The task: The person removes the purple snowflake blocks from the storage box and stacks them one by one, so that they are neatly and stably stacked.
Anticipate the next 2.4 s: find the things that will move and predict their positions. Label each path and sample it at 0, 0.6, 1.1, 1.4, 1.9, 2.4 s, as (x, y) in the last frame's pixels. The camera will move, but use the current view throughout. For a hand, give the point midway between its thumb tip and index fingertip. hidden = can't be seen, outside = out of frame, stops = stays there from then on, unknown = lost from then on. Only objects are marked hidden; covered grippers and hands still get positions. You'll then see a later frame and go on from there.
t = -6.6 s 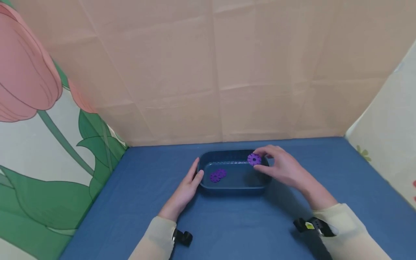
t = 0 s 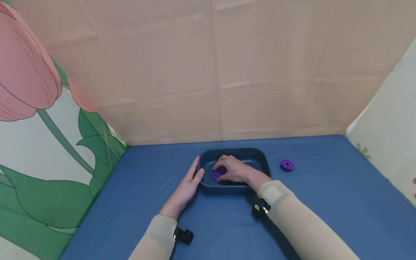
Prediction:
purple snowflake block: (215, 176) (215, 175) (215, 174) (215, 172) (216, 173) (220, 165)
right hand: (222, 176) (222, 176) (223, 173) (222, 172) (222, 174) (225, 167)

